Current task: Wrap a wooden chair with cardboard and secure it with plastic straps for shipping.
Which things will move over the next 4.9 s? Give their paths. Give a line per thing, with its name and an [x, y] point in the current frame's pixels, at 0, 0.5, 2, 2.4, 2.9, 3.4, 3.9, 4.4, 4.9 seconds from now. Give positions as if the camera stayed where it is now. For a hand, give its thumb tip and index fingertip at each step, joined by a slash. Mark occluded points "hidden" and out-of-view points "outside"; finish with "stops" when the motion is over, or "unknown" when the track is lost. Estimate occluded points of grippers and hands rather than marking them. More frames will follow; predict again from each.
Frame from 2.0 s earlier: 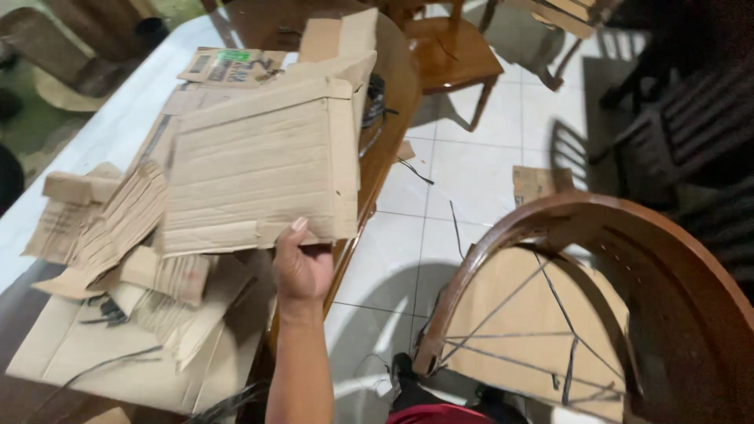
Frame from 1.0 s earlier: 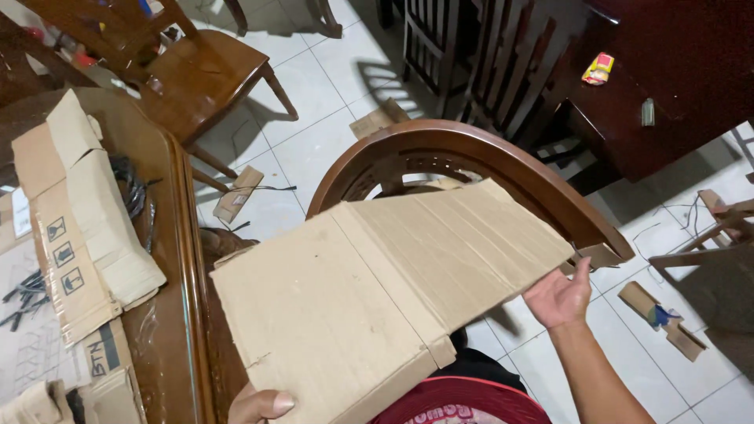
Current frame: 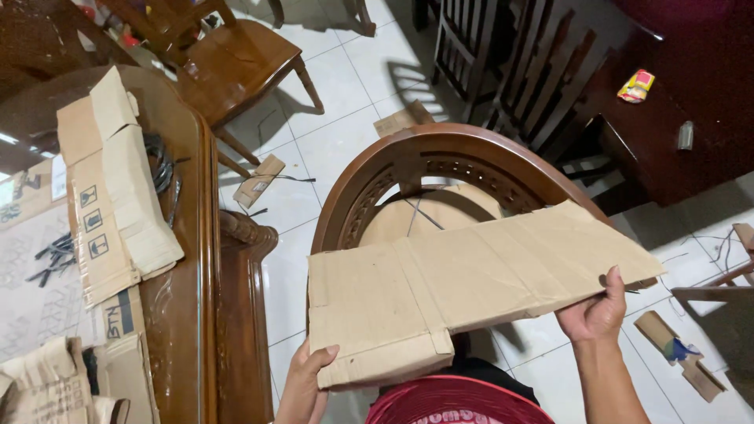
long folded brown cardboard sheet: [465, 283] [520, 275] [456, 256] [478, 270] [506, 236] [541, 196] [527, 193] [526, 192] [530, 197]
left hand: [335, 347]/[342, 318] [367, 368]/[371, 356] [504, 324]/[471, 327] [365, 266]/[361, 246] [391, 191]/[387, 187] [449, 142]/[435, 122] [448, 130]/[425, 112] [505, 149]/[455, 151] [526, 151]/[493, 165]
right hand: [612, 267]/[592, 247] [622, 263]/[611, 240] [499, 337]/[559, 268] [618, 372]/[670, 333] [620, 363]/[604, 328] [655, 283]/[683, 252] [634, 257]/[647, 238] [613, 265]/[626, 242] [602, 265]/[619, 257]

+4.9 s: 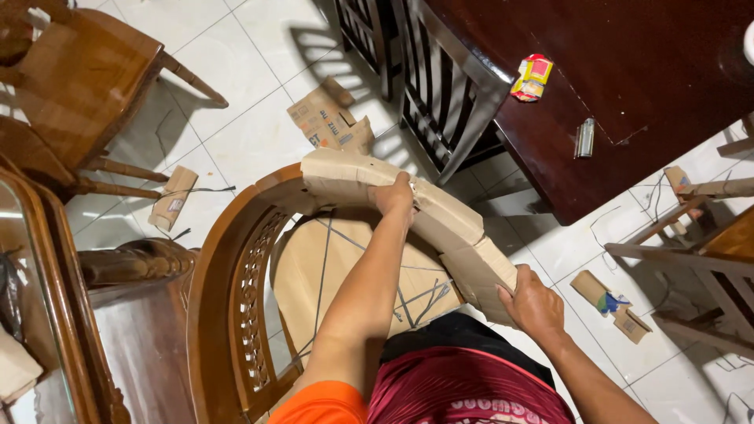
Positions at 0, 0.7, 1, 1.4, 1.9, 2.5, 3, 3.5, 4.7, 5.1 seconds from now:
long folded brown cardboard sheet: [426, 218] [409, 213] [416, 221] [406, 228] [410, 220] [383, 258] [366, 282] [380, 279] [392, 287] [387, 323]
curved-back wooden armchair with cardboard-covered seat: [336, 277] [335, 287] [336, 289] [320, 304] [318, 301] [309, 313] [306, 327] stops
left hand: [409, 174]/[382, 187] [390, 307]/[387, 308] [362, 344]/[361, 341] [333, 366]/[332, 361] [307, 393]/[312, 389] [334, 334]/[328, 326] [381, 315]/[374, 297] [334, 317]/[324, 298] [366, 375]/[358, 338] [350, 400]/[367, 354]
right hand: [498, 292]/[517, 278] [449, 248]/[462, 207] [465, 236]/[475, 225] [469, 258]/[483, 224] [454, 238]/[466, 209] [454, 271]/[465, 238] [421, 337]/[419, 313] [465, 335]/[464, 313] [491, 359]/[486, 308] [473, 368]/[462, 324]

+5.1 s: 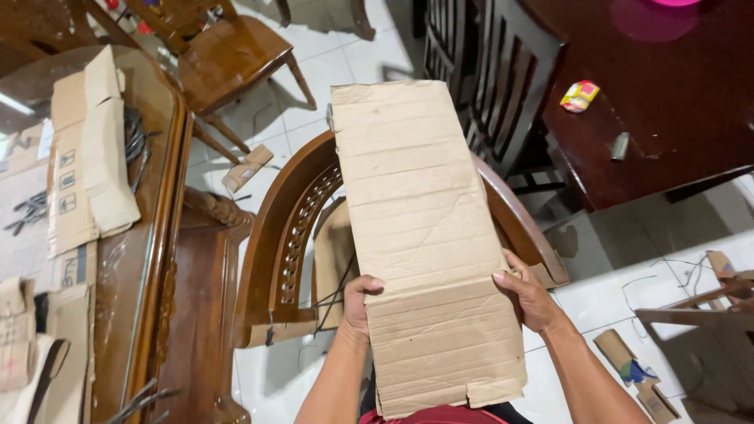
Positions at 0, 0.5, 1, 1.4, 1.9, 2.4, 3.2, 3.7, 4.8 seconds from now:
long folded brown cardboard sheet: [424, 236] [387, 201] [286, 216] [221, 223] [110, 223] [205, 206] [278, 238] [287, 232] [294, 240]
left hand: [379, 282]/[399, 262] [358, 292]/[360, 265] [241, 332]/[246, 294] [196, 328]/[199, 305] [86, 283]/[80, 273] [155, 266]/[162, 236] [236, 251]/[217, 223] [267, 251]/[247, 228] [249, 248]/[252, 241]
right hand: [491, 274]/[487, 247] [444, 274]/[452, 249] [353, 261]/[355, 233] [295, 262]/[298, 235] [283, 283]/[288, 269] [256, 255]/[271, 240] [298, 280]/[305, 284] [271, 274]/[300, 265] [300, 305]/[327, 306]

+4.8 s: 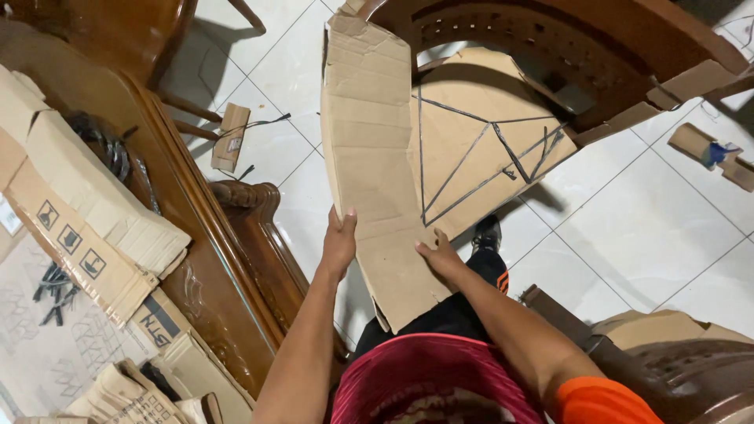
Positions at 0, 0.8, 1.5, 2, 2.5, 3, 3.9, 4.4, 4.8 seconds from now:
long folded brown cardboard sheet: [375, 177] [395, 197] [324, 227] [431, 242] [358, 145] [355, 153] [357, 133] stops
left hand: [354, 205]/[340, 197] [365, 233]/[350, 221] [319, 253]/[263, 155] [372, 361]/[375, 314] [366, 225]/[341, 203] [350, 192]/[326, 197] [359, 189]/[335, 192] [357, 191]/[334, 192] [364, 203]/[344, 209]
right hand: [414, 240]/[434, 230] [449, 204]/[452, 200] [444, 284]/[454, 260] [506, 220]/[489, 176] [474, 86]/[472, 9] [514, 189]/[510, 151] [509, 222]/[506, 192] [503, 236]/[501, 208] [501, 249]/[501, 223]

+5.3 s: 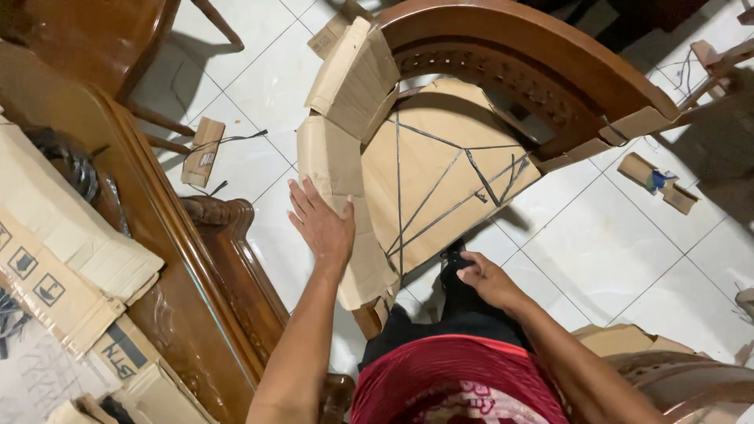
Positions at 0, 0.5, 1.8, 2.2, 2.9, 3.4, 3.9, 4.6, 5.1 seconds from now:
long folded brown cardboard sheet: [336, 159] [342, 141] [343, 148] [343, 151] [353, 142] [357, 138] [350, 156] [339, 161] [339, 141]
left hand: [348, 202]/[305, 180] [334, 145]/[313, 118] [334, 147]/[316, 121] [334, 148]/[316, 117] [337, 147]/[315, 120] [341, 151]/[316, 125] [339, 155]/[309, 129] [331, 159]/[305, 126] [338, 160]/[305, 125]
right hand: [461, 275]/[462, 255] [426, 152]/[432, 139] [412, 105]/[416, 93] [402, 115]/[404, 94] [413, 106]/[419, 95] [422, 95]/[443, 72] [387, 106]/[383, 110] [364, 142]/[369, 138] [343, 269]/[350, 238]

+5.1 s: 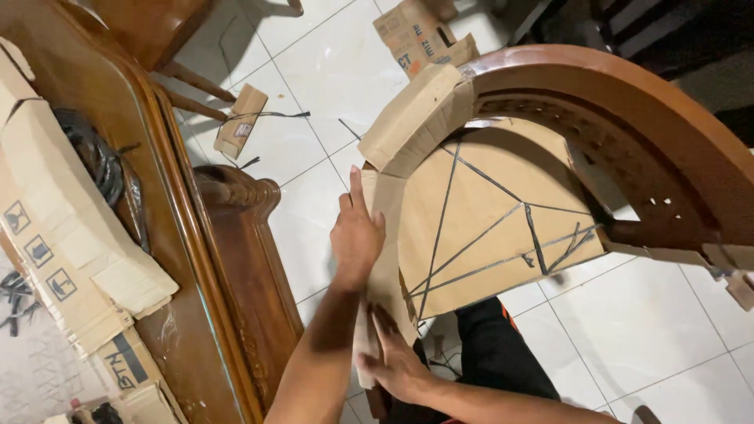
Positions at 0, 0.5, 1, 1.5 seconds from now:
long folded brown cardboard sheet: [386, 194] [372, 213] [369, 232] [372, 223]
left hand: [381, 215]/[353, 169] [367, 339]/[335, 300] [375, 353]/[362, 323] [375, 358]/[342, 323]
right hand: [359, 348]/[375, 303] [361, 356]/[374, 300] [376, 375]/[376, 324] [372, 380]/[375, 327]

